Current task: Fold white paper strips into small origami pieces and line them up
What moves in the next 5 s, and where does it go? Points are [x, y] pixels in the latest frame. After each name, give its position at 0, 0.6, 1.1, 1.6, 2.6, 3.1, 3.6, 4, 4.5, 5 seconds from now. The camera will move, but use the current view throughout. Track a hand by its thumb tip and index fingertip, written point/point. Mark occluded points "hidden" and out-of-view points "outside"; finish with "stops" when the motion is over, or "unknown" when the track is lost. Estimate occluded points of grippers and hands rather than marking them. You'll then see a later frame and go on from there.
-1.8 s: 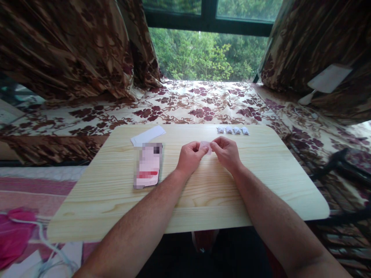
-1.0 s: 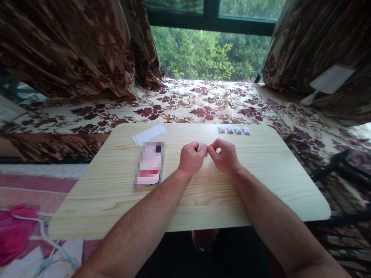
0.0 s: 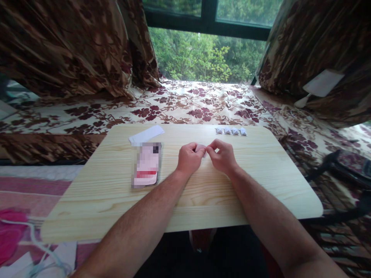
left hand: [204, 149]/[201, 155] [206, 148]/[202, 153] [204, 146]/[203, 152] [204, 147]/[204, 152] [204, 144]/[202, 146] [202, 143]/[200, 139] [201, 142]/[200, 139] [203, 144]/[202, 141] stops
right hand: [207, 147]/[209, 152] [210, 144]/[210, 148] [208, 145]/[208, 149] [208, 145]/[209, 148] [208, 143]/[209, 145] [203, 149]/[207, 145] [204, 149]/[206, 144] [205, 149]/[205, 147] [205, 150]/[207, 149] [207, 147]/[209, 148]

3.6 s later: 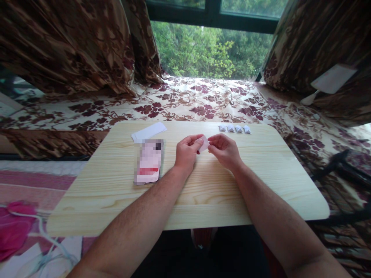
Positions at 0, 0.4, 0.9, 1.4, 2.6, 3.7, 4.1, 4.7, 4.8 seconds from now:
white folded paper piece: [203, 144] [204, 146] [206, 148] [208, 149] stops
left hand: [205, 139]/[203, 136] [206, 141]/[205, 138] [207, 143]/[206, 141] [209, 147]/[207, 140] [211, 149]/[208, 143] [211, 145]/[207, 147] [209, 145]/[207, 147] [208, 144]/[206, 147] [207, 143]/[206, 145]

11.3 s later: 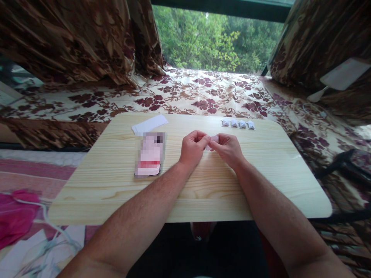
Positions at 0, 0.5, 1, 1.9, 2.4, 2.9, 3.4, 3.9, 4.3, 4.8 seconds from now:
white folded paper piece: [213, 141] [212, 137] [205, 130] [207, 133] stops
right hand: [207, 141]/[212, 147] [217, 134]/[218, 138] [213, 136]/[218, 137] [213, 139]/[213, 138] [214, 141]/[209, 142] [213, 140]/[211, 140] [212, 138]/[215, 141] stops

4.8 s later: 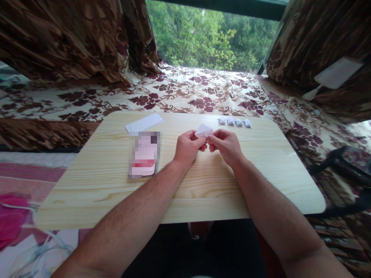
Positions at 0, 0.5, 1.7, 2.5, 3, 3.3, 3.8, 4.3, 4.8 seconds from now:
left hand: [211, 137]/[206, 137] [212, 137]/[207, 136] [211, 138]/[202, 129] [210, 140]/[203, 130] [212, 142]/[205, 130] [212, 142]/[205, 130] [212, 142]/[205, 130] [210, 140]/[203, 130] [209, 139]/[202, 129]

